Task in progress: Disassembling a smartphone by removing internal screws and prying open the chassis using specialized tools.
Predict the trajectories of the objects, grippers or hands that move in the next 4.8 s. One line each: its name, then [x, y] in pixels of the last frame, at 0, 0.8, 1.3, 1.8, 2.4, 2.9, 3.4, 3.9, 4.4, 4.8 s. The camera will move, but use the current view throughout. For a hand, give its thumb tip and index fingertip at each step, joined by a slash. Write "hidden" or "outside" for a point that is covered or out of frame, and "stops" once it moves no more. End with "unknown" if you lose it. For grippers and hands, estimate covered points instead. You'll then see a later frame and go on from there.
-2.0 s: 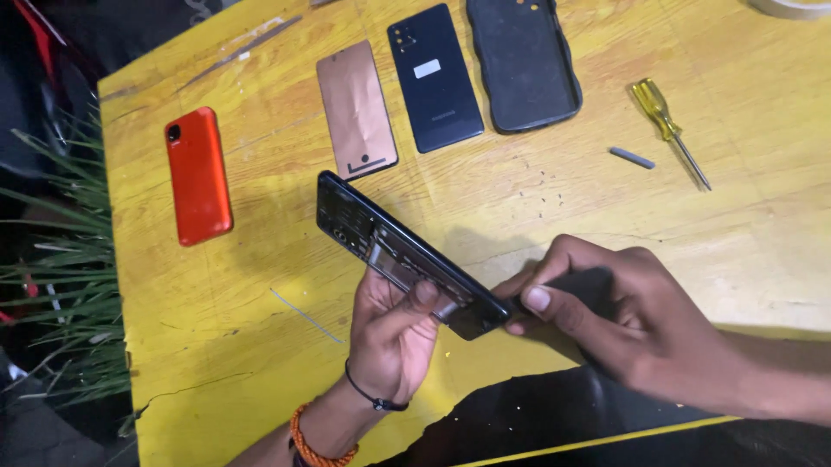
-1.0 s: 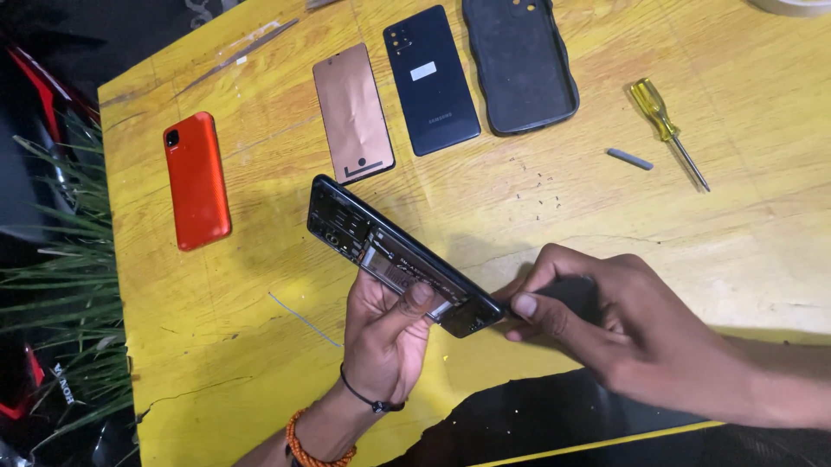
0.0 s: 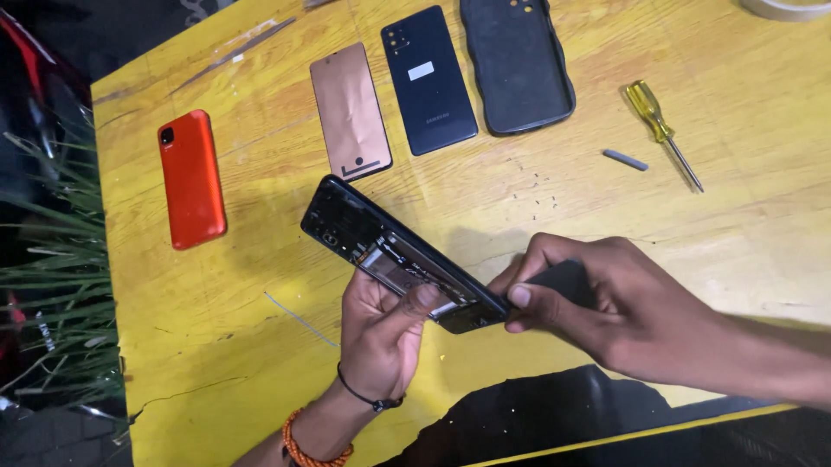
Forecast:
opened black smartphone: [403, 257] [422, 268] [447, 280] [456, 284] [460, 279] [455, 279] [463, 280] [460, 278] [460, 274] [446, 259]
flat black pry tool: [565, 285] [552, 275] [549, 245] [541, 214] [561, 203] [544, 210] [551, 191] [555, 187] [566, 188] [571, 188]
left hand: [435, 291]/[411, 251] [462, 304]/[443, 274] [480, 322]/[460, 292] [489, 327]/[482, 277] [487, 324]/[466, 288] [484, 318]/[468, 279] [485, 317]/[474, 276] [470, 314]/[449, 256] [458, 297]/[448, 265] [439, 282]/[413, 275]
right hand: [513, 298]/[504, 306] [498, 285]/[510, 307] [494, 258]/[492, 278] [481, 213]/[486, 227] [505, 197]/[508, 209] [492, 226]/[473, 181] [484, 221]/[487, 187] [493, 220]/[492, 186] [500, 214]/[502, 192] [510, 229]/[512, 211]

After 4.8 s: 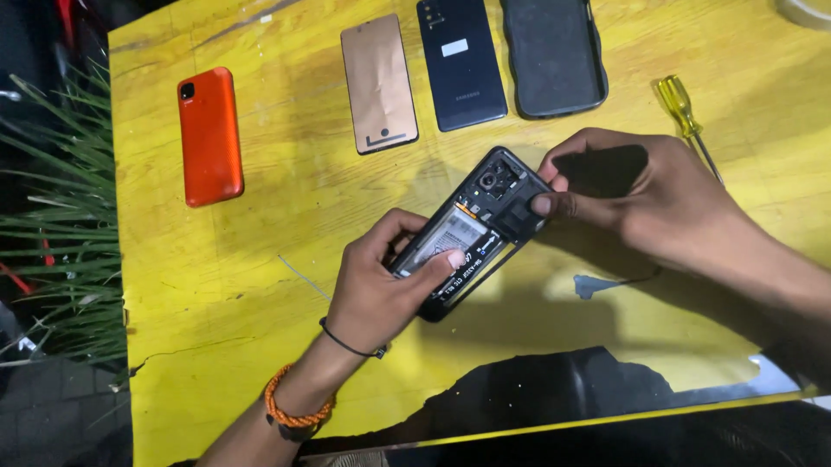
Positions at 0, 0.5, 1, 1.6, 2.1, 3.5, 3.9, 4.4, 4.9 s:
opened black smartphone: [470, 233] [466, 232] [460, 229] [458, 228] [447, 209] [420, 212] [421, 214] [420, 218] [413, 216]
flat black pry tool: [602, 171] [603, 173] [603, 177] [604, 178] [611, 172] [584, 226] [582, 214] [586, 216] [596, 232]
left hand: [461, 255]/[435, 247] [449, 260]/[435, 236] [444, 253]/[429, 219] [441, 249]/[425, 216] [415, 225]/[392, 206] [393, 215]/[362, 187] [400, 219]/[369, 201] [381, 216]/[368, 186] [377, 212]/[363, 171]
right hand: [537, 207]/[539, 190] [542, 208]/[543, 195] [536, 218]/[543, 199] [538, 229]/[542, 202] [532, 210]/[547, 199] [518, 249]/[517, 218] [521, 240]/[513, 216] [557, 241]/[541, 233] [555, 253]/[539, 241]

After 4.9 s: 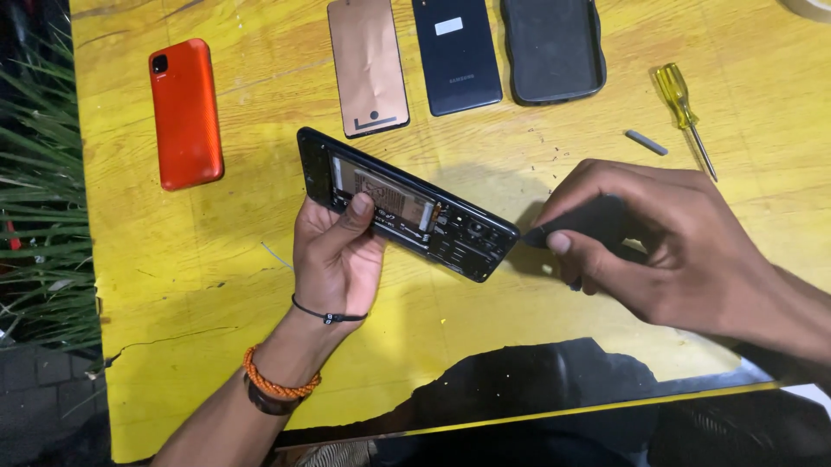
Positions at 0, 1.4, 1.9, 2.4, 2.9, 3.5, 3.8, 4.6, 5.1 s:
opened black smartphone: [406, 205] [407, 203] [406, 203] [417, 213] [435, 225] [476, 258] [455, 239] [427, 225] [418, 208]
flat black pry tool: [597, 226] [590, 219] [592, 216] [583, 226] [567, 228] [566, 203] [563, 214] [561, 248] [571, 239]
left hand: [369, 200]/[354, 156] [370, 200]/[347, 157] [368, 201]/[347, 159] [387, 210]/[363, 177] [413, 222]/[389, 186] [461, 254]/[441, 213] [441, 237]/[419, 190] [411, 219]/[387, 177] [389, 205]/[362, 157]
right hand: [554, 247]/[538, 234] [544, 244]/[531, 232] [551, 237]/[543, 220] [546, 245]/[533, 238] [529, 246]/[517, 241] [529, 224]/[522, 220] [523, 236]/[518, 243] [533, 271]/[527, 281] [544, 262]/[536, 276]

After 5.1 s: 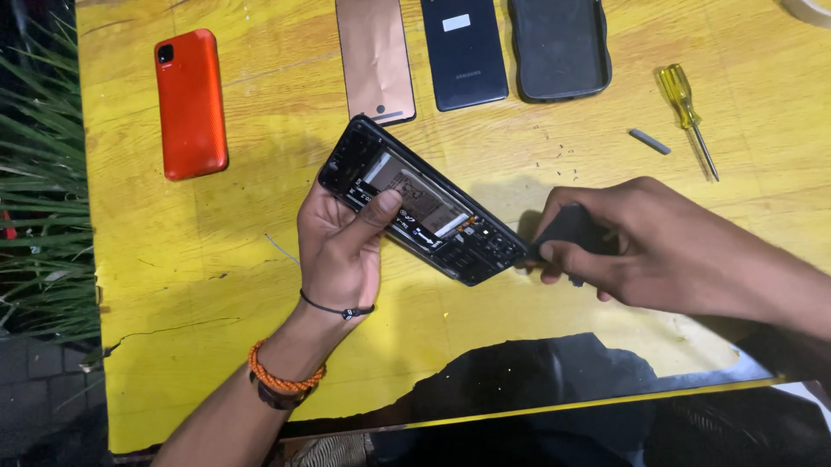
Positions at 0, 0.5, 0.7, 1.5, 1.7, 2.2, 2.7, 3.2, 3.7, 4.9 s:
opened black smartphone: [423, 201] [417, 193] [413, 193] [432, 206] [438, 212] [441, 217] [442, 221] [448, 227] [449, 224] [449, 218]
flat black pry tool: [574, 233] [576, 221] [573, 216] [562, 213] [563, 215] [566, 220] [567, 222] [557, 225] [556, 224] [569, 217]
left hand: [395, 197]/[368, 149] [386, 189]/[365, 151] [380, 187]/[357, 141] [406, 203]/[379, 155] [413, 207]/[390, 169] [419, 210]/[394, 164] [426, 214]/[404, 168] [434, 219]/[417, 181] [433, 215]/[418, 172] [432, 213]/[414, 168]
right hand: [547, 256]/[538, 270] [543, 243]/[532, 249] [541, 236]/[528, 237] [527, 234]/[521, 238] [523, 231]/[523, 238] [529, 232]/[519, 239] [524, 228]/[522, 239] [522, 223]/[508, 226] [521, 216]/[511, 220] [526, 220]/[518, 225]

